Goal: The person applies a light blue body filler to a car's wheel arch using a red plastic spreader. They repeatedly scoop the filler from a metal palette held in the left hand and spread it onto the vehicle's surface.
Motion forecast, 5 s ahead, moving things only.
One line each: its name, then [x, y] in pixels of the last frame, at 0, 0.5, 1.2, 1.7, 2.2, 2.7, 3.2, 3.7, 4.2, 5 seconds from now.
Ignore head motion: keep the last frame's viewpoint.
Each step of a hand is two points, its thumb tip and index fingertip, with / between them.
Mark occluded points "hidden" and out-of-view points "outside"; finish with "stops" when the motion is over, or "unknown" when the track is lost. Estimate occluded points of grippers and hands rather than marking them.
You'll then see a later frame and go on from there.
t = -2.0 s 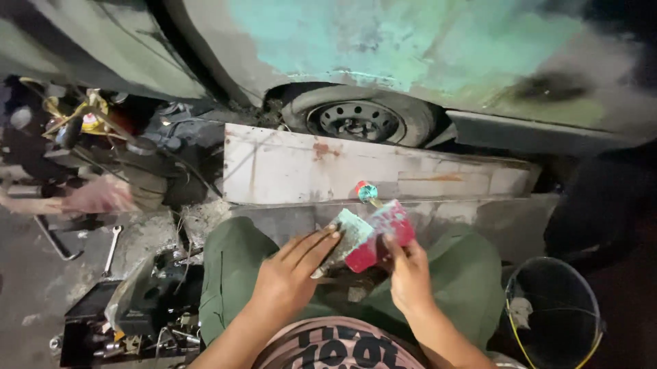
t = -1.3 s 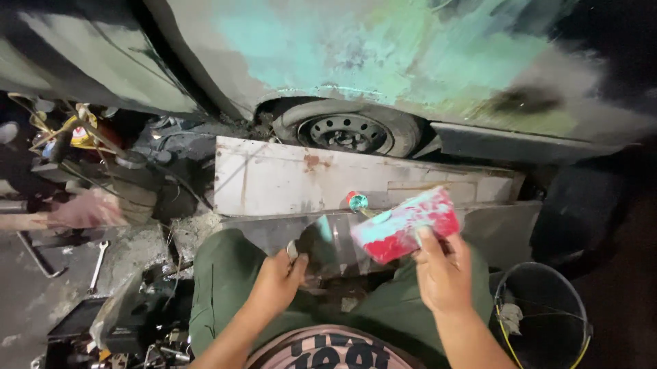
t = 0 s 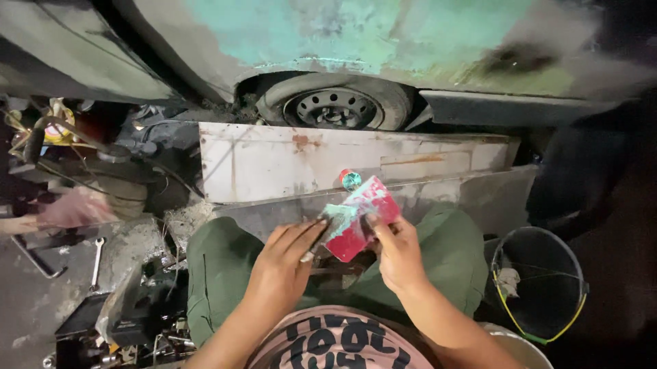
red plastic spreader: [361, 218] [363, 226] [362, 237] [374, 235] [361, 244] [397, 211] [367, 226] [375, 263] [396, 219] [373, 234]
metal putty scraper: [326, 228] [306, 221] [313, 245] [315, 234] [306, 221] [324, 247] [332, 267] [318, 230] [311, 233] [324, 253]
left hand: [307, 248]/[324, 224] [286, 242]/[303, 217] [293, 245]/[302, 247] [294, 251]/[311, 233] [288, 236]/[301, 219] [298, 256]/[317, 249] [312, 275]/[330, 264] [293, 236]/[309, 229] [299, 231]/[306, 238] [302, 254]/[310, 256]
right hand: [373, 218]/[371, 221] [377, 225]/[377, 224] [365, 255]/[354, 239] [391, 233]/[391, 238] [373, 244]/[377, 245] [402, 210]/[402, 214] [371, 224]/[399, 223] [375, 261]/[400, 261] [404, 220]/[396, 214] [386, 244]/[374, 238]

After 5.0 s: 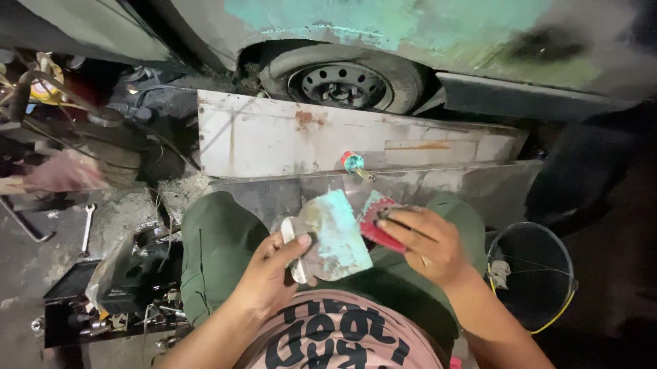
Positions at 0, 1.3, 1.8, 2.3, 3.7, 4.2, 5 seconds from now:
red plastic spreader: [382, 222] [374, 208] [397, 205] [373, 227] [410, 190] [410, 203] [394, 201]
metal putty scraper: [328, 238] [340, 206] [322, 212] [332, 226] [326, 188] [349, 76] outside
left hand: [306, 238]/[313, 240] [319, 226]/[332, 202] [299, 218]/[303, 217] [310, 222]/[320, 220] [313, 190]/[307, 180] [336, 66]/[339, 71] outside
right hand: [394, 234]/[382, 227] [384, 203]/[386, 194] [415, 210]/[412, 194] [391, 232]/[374, 225] [419, 200]/[424, 184] [415, 214]/[417, 211] [398, 208]/[400, 204]

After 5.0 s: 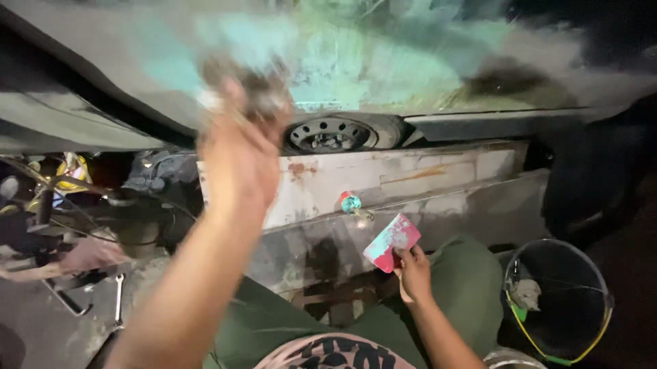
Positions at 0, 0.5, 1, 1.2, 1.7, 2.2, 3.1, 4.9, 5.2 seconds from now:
red plastic spreader: [392, 243] [391, 240] [379, 232] [350, 174] [303, 64] [321, 145] outside hidden [422, 41]
metal putty scraper: [246, 70] [327, 74] [147, 72] [251, 214] [275, 240] [278, 245] [278, 246] [262, 153] [279, 121]
left hand: [241, 87]/[251, 78] [310, 71]/[315, 71] [132, 110]/[128, 82] [240, 218]/[244, 211] [272, 249]/[275, 247] [276, 252]/[276, 251] [283, 257]/[288, 256] [261, 162]/[264, 164] [271, 120]/[285, 121]
right hand: [397, 250]/[398, 245] [396, 247]/[400, 236] [380, 237]/[385, 228] [353, 190]/[352, 191] [305, 75]/[282, 62] [327, 147]/[325, 143] outside outside [416, 77]/[450, 31]

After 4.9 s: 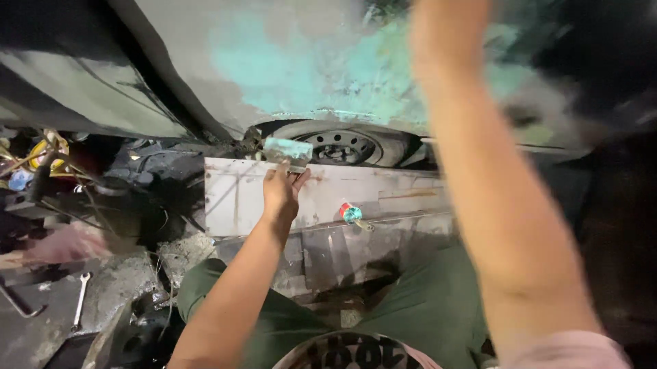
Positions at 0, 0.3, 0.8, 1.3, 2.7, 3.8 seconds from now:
red plastic spreader: hidden [500, 70] [442, 245] [399, 137] [380, 79] [391, 120]
metal putty scraper: [287, 155] [321, 125] [334, 15] [286, 174] [287, 240] [283, 246]
left hand: [287, 163]/[286, 165] [315, 122]/[324, 125] [323, 0]/outside [283, 198]/[284, 190] [284, 249]/[290, 243] [280, 253]/[282, 255]
right hand: outside [492, 96]/[523, 66] [443, 252]/[446, 244] [399, 146]/[400, 133] [388, 77]/[384, 78] [391, 131]/[377, 114]

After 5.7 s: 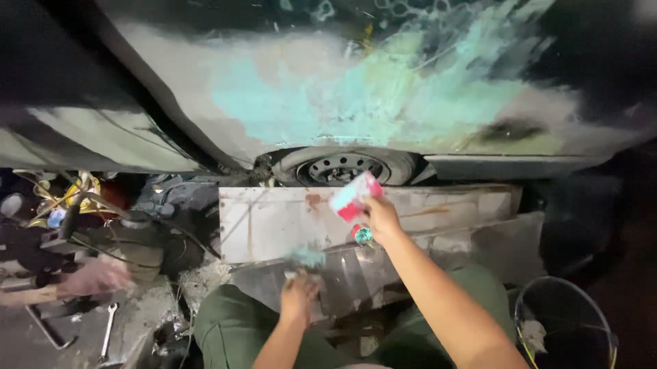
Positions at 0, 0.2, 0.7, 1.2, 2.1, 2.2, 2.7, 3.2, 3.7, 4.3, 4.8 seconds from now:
red plastic spreader: [355, 196] [332, 149] [351, 75] [311, 63] [362, 210] [359, 198] [375, 106] [453, 34] [403, 89] [383, 188] [393, 122]
left hand: [302, 272]/[306, 274] [306, 281]/[310, 285] [306, 280]/[311, 279] [319, 286]/[317, 284] [301, 278]/[303, 281] [304, 277]/[308, 279] [292, 278]/[296, 283] [308, 281]/[313, 278] [303, 280]/[306, 284] [300, 281]/[302, 287] [290, 309]/[306, 293]
right hand: [361, 198]/[360, 193] [338, 147]/[339, 147] [366, 76]/[357, 78] [340, 69]/[321, 53] [372, 201]/[368, 210] [371, 187]/[367, 186] [385, 101]/[381, 103] [487, 8]/[505, 54] [398, 102]/[391, 82] [385, 189]/[384, 196] [401, 116]/[399, 119]

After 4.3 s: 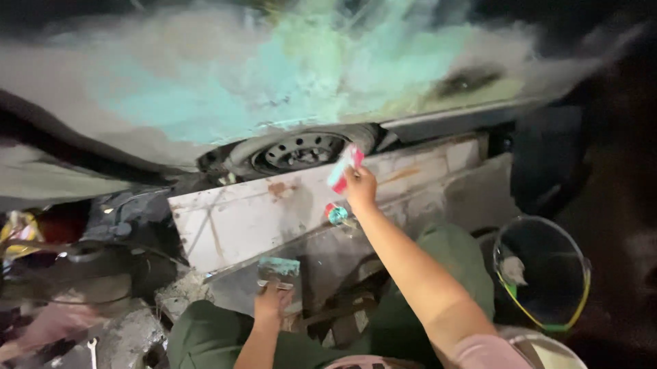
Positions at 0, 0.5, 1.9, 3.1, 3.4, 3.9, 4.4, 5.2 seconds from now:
red plastic spreader: [346, 168] [340, 96] [347, 253] [350, 275] [341, 269] [341, 269] [347, 319] [368, 273]
metal putty scraper: [277, 274] [276, 269] [311, 283] [291, 291] [309, 307] [296, 298] [315, 322] [317, 344]
left hand: [275, 282]/[280, 286] [274, 307]/[289, 287] [319, 313]/[309, 321] [288, 319]/[296, 322] [309, 326]/[308, 324] [299, 323]/[297, 323] [304, 337]/[312, 340] outside
right hand: [348, 169]/[348, 176] [348, 88]/[347, 92] [352, 253]/[356, 238] [354, 274]/[355, 260] [347, 265]/[347, 258] [344, 269]/[345, 254] [361, 321]/[340, 321] [386, 282]/[373, 273]

